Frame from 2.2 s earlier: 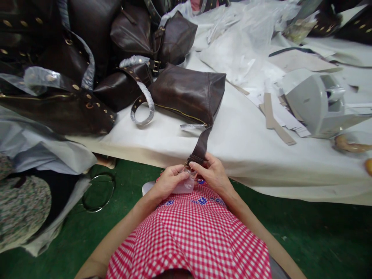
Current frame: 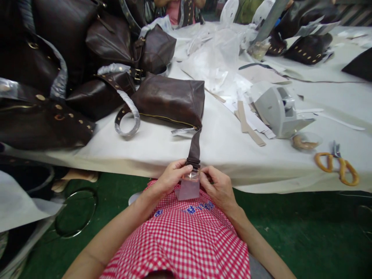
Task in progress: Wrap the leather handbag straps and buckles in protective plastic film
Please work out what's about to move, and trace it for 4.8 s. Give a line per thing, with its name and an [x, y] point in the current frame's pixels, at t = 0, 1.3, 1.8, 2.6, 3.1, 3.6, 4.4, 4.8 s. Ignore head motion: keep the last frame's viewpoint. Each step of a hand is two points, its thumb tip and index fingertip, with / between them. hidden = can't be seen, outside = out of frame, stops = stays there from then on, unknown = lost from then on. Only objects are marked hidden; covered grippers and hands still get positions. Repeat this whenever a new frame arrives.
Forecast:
clear plastic film sleeve: [189, 187] [175, 184] [176, 183] [180, 184] [181, 185] [181, 185] [185, 187] [185, 188]
left hand: [196, 168]/[197, 167] [177, 170]/[177, 166] [179, 168]/[178, 174] [183, 176]/[182, 181] [186, 173]/[184, 174] [188, 167]/[184, 166] [191, 170]/[187, 169] [191, 169]/[187, 169]
right hand: [201, 173]/[200, 179] [183, 159]/[185, 159] [185, 162]/[186, 159] [186, 162]/[187, 159] [183, 166]/[186, 165] [196, 172]/[196, 174] [198, 177]/[195, 182] [195, 178]/[192, 173]

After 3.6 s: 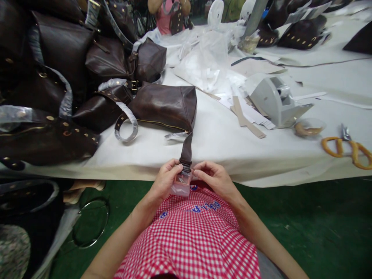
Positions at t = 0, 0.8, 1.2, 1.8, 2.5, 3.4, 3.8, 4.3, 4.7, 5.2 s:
clear plastic film sleeve: [181, 184] [186, 186] [186, 187] [186, 184] [188, 184] [191, 182] [195, 183] [194, 185] [190, 181] [188, 183]
left hand: [186, 166]/[183, 167] [189, 169]/[186, 169] [190, 169]/[186, 169] [189, 171]/[184, 171] [185, 172]/[190, 170] [191, 172]/[191, 175] [190, 170]/[187, 174] [196, 169]/[195, 166] [186, 162]/[192, 149] [192, 180]/[194, 166]
right hand: [194, 171]/[196, 173] [198, 176]/[195, 180] [195, 177]/[191, 172] [195, 173]/[192, 177] [199, 169]/[197, 172] [197, 168]/[196, 171] [197, 167]/[197, 171] [204, 162]/[206, 168] [200, 166]/[201, 170] [199, 168]/[198, 170]

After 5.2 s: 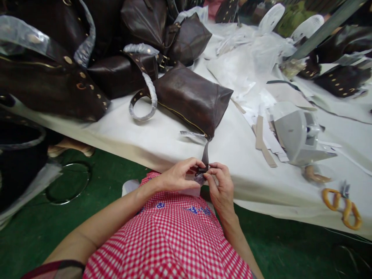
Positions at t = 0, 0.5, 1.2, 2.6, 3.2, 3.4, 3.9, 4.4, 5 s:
brown leather handbag with buckle strap: [192, 99] [194, 99] [197, 98] [193, 99] [191, 98] [191, 98] [192, 97] [195, 96] [201, 96]
clear plastic film sleeve: [194, 185] [196, 186] [195, 185] [205, 188] [206, 191] [206, 193] [207, 190] [212, 188] [219, 190]
left hand: [200, 185]/[206, 171] [196, 180]/[201, 168] [198, 170]/[197, 174] [203, 178]/[216, 180] [207, 182]/[212, 183] [206, 182]/[212, 182] [207, 181]/[214, 178] [208, 176]/[210, 180] [211, 177]/[215, 182]
right hand: [208, 174]/[206, 176] [209, 173]/[209, 178] [216, 171]/[212, 174] [216, 181]/[215, 181] [211, 180]/[209, 183] [211, 178]/[209, 181] [225, 170]/[224, 170] [216, 167]/[221, 166] [218, 166]/[223, 166]

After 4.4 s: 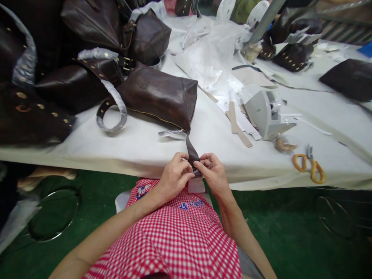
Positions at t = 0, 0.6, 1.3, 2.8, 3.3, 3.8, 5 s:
brown leather handbag with buckle strap: [160, 97] [165, 96] [167, 96] [159, 83] [138, 84] [145, 90] [153, 93]
clear plastic film sleeve: [196, 183] [202, 184] [202, 183] [218, 128] [175, 81] [186, 80] [218, 96]
left hand: [190, 172]/[191, 176] [193, 173]/[197, 176] [192, 173]/[195, 175] [184, 122]/[173, 122] [173, 95]/[165, 96] [188, 112]/[182, 95] [196, 112]/[203, 103]

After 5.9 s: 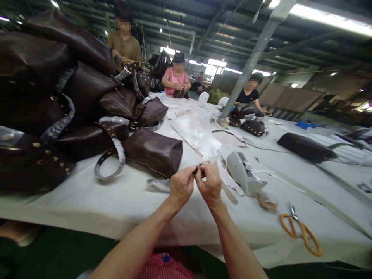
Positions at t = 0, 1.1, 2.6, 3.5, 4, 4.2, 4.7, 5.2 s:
brown leather handbag with buckle strap: [153, 153] [152, 153] [154, 151] [155, 152] [152, 161] [152, 164] [153, 162] [154, 160]
clear plastic film sleeve: [208, 161] [206, 166] [203, 165] [197, 174] [172, 267] [148, 275] [146, 262] [151, 242]
left hand: [192, 173]/[198, 170] [188, 170]/[195, 172] [191, 174]/[190, 176] [180, 185]/[180, 188] [168, 237]/[176, 238] [160, 254]/[163, 244] [153, 253]/[157, 238] [152, 248]/[156, 242]
right hand: [200, 170]/[197, 173] [199, 174]/[190, 172] [195, 175]/[191, 172] [185, 185]/[187, 180] [169, 232]/[170, 224] [164, 242]/[158, 234] [157, 240]/[155, 243] [156, 240]/[156, 242]

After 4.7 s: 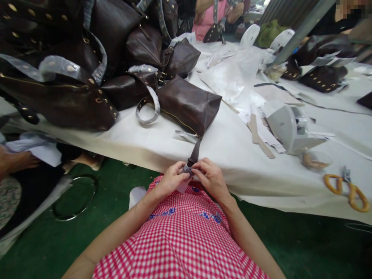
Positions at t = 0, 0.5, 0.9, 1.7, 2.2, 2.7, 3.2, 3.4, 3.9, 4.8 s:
clear plastic film sleeve: [185, 181] [187, 170] [187, 169] [192, 169] [193, 172] [198, 175] [194, 180] [200, 173] [199, 176] [197, 174]
left hand: [190, 177]/[191, 169] [188, 174]/[190, 172] [189, 175]/[191, 173] [191, 166]/[195, 163] [192, 163]/[194, 167] [196, 164]/[197, 167] [198, 164]/[194, 165] [200, 164]/[192, 164] [201, 165]/[192, 165] [202, 167]/[195, 167]
right hand: [193, 169]/[191, 170] [192, 169]/[191, 170] [194, 166]/[193, 170] [195, 161]/[194, 164] [200, 166]/[196, 163] [212, 172]/[208, 172] [208, 169]/[213, 176] [210, 168]/[213, 176] [210, 166]/[208, 167] [205, 169]/[205, 172]

